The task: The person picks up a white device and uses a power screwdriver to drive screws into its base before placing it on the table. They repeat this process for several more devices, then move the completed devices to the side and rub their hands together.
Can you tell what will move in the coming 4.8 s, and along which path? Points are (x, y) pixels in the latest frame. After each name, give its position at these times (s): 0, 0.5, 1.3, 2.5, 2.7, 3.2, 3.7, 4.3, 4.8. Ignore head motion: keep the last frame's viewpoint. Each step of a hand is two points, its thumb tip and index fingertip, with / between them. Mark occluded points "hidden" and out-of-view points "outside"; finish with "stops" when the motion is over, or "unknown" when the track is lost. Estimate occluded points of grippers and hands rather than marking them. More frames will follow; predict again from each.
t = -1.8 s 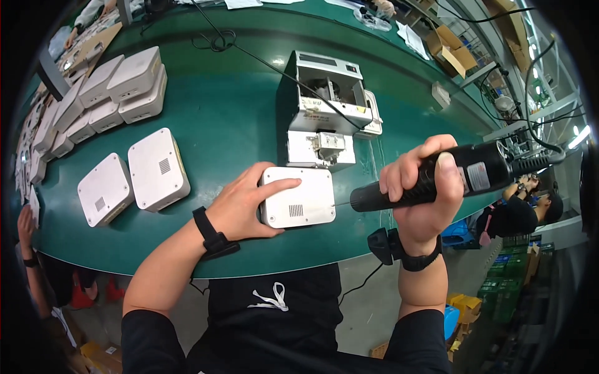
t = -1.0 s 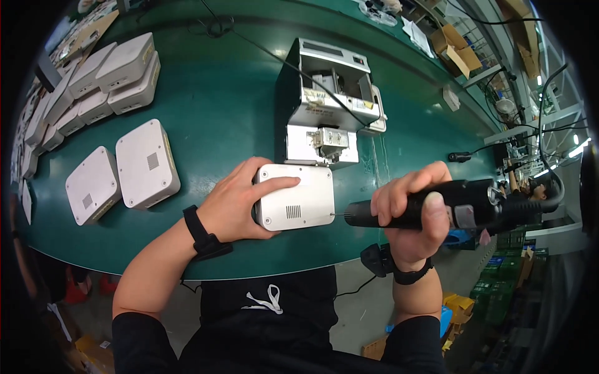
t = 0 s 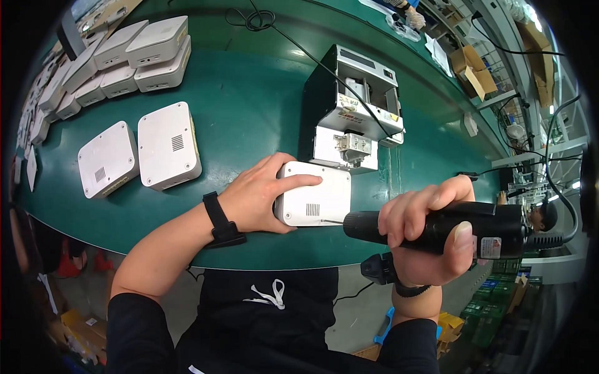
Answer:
black power screwdriver: (438, 229) (427, 230) (443, 177) (440, 227) (470, 206) (428, 173) (417, 175) (404, 174) (401, 172)
white square device: (314, 194) (315, 196) (314, 197) (312, 197) (293, 215) (231, 186) (269, 57) (395, 56) (395, 56)
white square device: (168, 145) (168, 145) (168, 145) (168, 145) (168, 145) (168, 145) (168, 145) (168, 145) (208, 145)
left hand: (289, 223)/(319, 183) (291, 226)/(319, 183) (293, 227)/(320, 186) (290, 228)/(319, 184) (278, 234)/(284, 193) (231, 270)/(231, 240) (234, 86)/(256, 59) (140, 148)/(116, 116) (199, 156)/(188, 110)
right hand: (472, 236)/(441, 196) (440, 233)/(419, 207) (481, 155)/(450, 142) (476, 214)/(438, 190) (508, 191)/(488, 182) (459, 164)/(446, 162) (440, 160)/(426, 161) (432, 157)/(419, 158) (428, 153)/(414, 155)

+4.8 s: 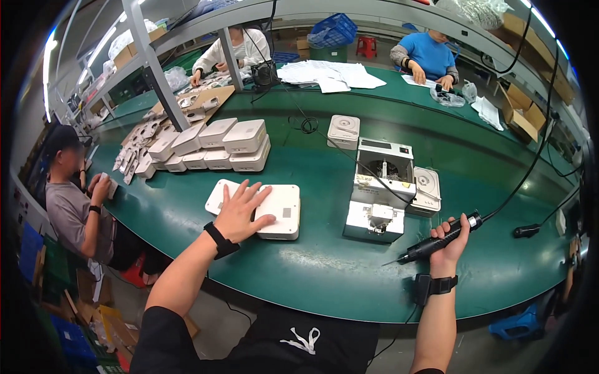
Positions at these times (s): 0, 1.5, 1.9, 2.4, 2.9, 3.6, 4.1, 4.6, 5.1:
black power screwdriver: (442, 238) (454, 242) (472, 221) (436, 196) (443, 224) (438, 196) (419, 193) (412, 197) (424, 184)
white square device: (277, 211) (353, 273) (365, 264) (356, 260) (358, 261) (356, 257) (354, 257) (354, 256) (357, 263)
left hand: (272, 220)/(267, 188) (328, 305)/(351, 277) (335, 287)/(360, 260) (332, 286)/(355, 257) (333, 287)/(355, 258) (334, 283)/(355, 255) (334, 283)/(355, 254) (335, 283)/(355, 254) (334, 288)/(357, 261)
right hand: (466, 214)/(453, 220) (476, 219)/(461, 222) (497, 194)/(476, 191) (438, 168)/(430, 173) (448, 201)/(440, 203) (434, 167)/(430, 173) (421, 163)/(414, 169) (412, 173)/(407, 184) (433, 154)/(425, 160)

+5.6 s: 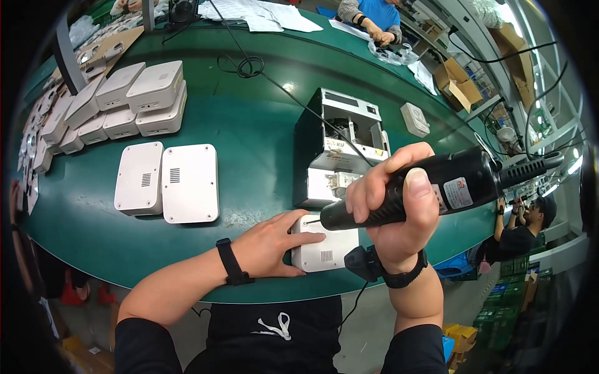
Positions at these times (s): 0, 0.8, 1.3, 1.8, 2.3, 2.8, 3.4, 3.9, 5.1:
black power screwdriver: (412, 194) (425, 189) (441, 207) (437, 235) (433, 230) (427, 180) (422, 254) (411, 251) (381, 275)
white square device: (325, 243) (319, 235) (326, 236) (330, 233) (325, 235) (319, 237) (319, 235) (315, 233) (312, 236)
left hand: (299, 272)/(326, 237) (297, 264)/(320, 229) (296, 262)/(317, 229) (294, 262)/(315, 229) (294, 260)/(316, 229) (297, 260)/(317, 229) (297, 263)/(318, 229) (295, 261)/(316, 228) (301, 263)/(319, 229)
right hand: (422, 170)/(394, 159) (449, 162)/(423, 157) (469, 180)/(442, 178) (459, 223)/(438, 215) (458, 218)/(437, 211) (451, 151)/(425, 149) (450, 249)/(425, 230) (443, 247)/(415, 229) (406, 306)/(392, 245)

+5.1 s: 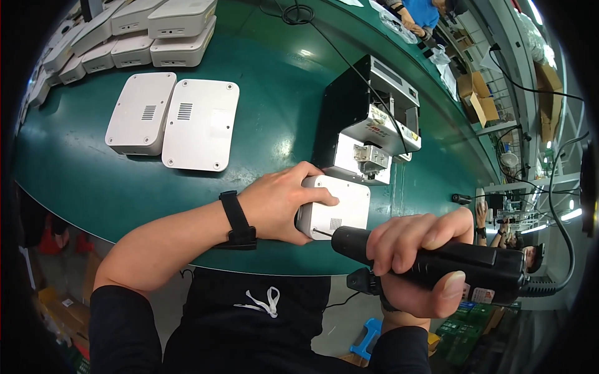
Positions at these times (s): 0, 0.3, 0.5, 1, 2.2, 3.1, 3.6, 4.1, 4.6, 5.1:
black power screwdriver: (431, 264) (421, 261) (432, 262) (442, 192) (420, 194) (473, 158) (469, 181) (450, 156) (479, 172) (479, 161)
white square device: (335, 208) (333, 205) (342, 207) (324, 265) (374, 31) stops
white square device: (199, 125) (199, 125) (199, 125) (199, 125) (244, 164) (330, 212) (327, 210) (327, 213) (329, 215) (331, 220)
left hand: (306, 235)/(334, 202) (302, 233)/(332, 201) (307, 233)/(335, 200) (257, 245)/(267, 217) (249, 217)/(274, 176) (291, 241)/(331, 206) (290, 237)/(331, 205) (292, 241)/(330, 206) (294, 243)/(333, 209) (293, 247)/(333, 216)
right hand: (463, 299)/(438, 233) (441, 302)/(424, 237) (452, 273)/(427, 232) (472, 179)/(458, 177) (448, 182)/(436, 180) (490, 137)/(473, 130) (485, 158)/(468, 152) (452, 132)/(437, 139) (493, 145)/(477, 143) (497, 135)/(476, 129)

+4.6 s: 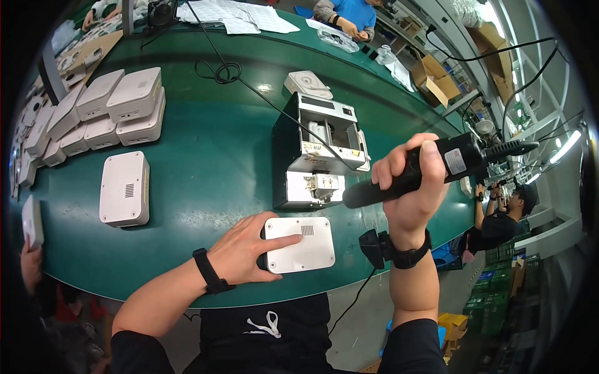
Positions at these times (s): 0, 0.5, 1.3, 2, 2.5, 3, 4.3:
black power screwdriver: (415, 173) (412, 162) (369, 184) (396, 159) (352, 194) (331, 196) (406, 219)
right hand: (422, 143)/(407, 146) (424, 132)/(402, 133) (366, 162)/(349, 162) (418, 129)/(397, 130) (335, 180)/(324, 168) (292, 190)/(302, 181) (415, 201)/(394, 196)

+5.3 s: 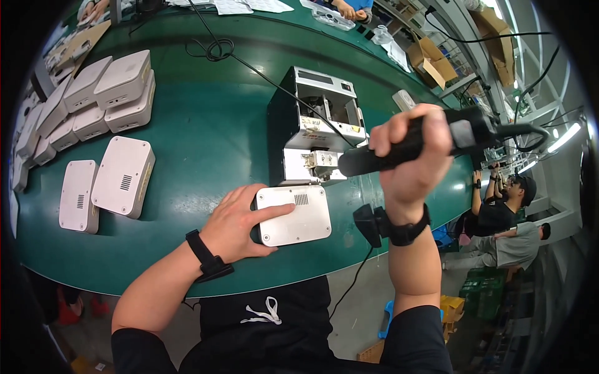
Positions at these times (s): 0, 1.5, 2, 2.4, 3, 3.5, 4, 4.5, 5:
black power screwdriver: (417, 144) (396, 241) (395, 252) (390, 262) (369, 254) (345, 246) (355, 238) (403, 143) (341, 244)
left hand: (270, 246)/(293, 208) (285, 249)/(289, 226) (286, 248)/(287, 242) (288, 257)/(290, 250) (276, 252)/(292, 203) (275, 246)/(291, 212) (273, 249)/(291, 211) (274, 248)/(296, 210) (275, 246)/(296, 207)
right hand: (439, 113)/(412, 107) (451, 285)/(425, 207) (458, 297)/(421, 220) (452, 318)/(424, 230) (393, 290)/(378, 218) (360, 284)/(357, 219) (350, 257)/(351, 218) (432, 115)/(403, 113) (390, 264)/(353, 205)

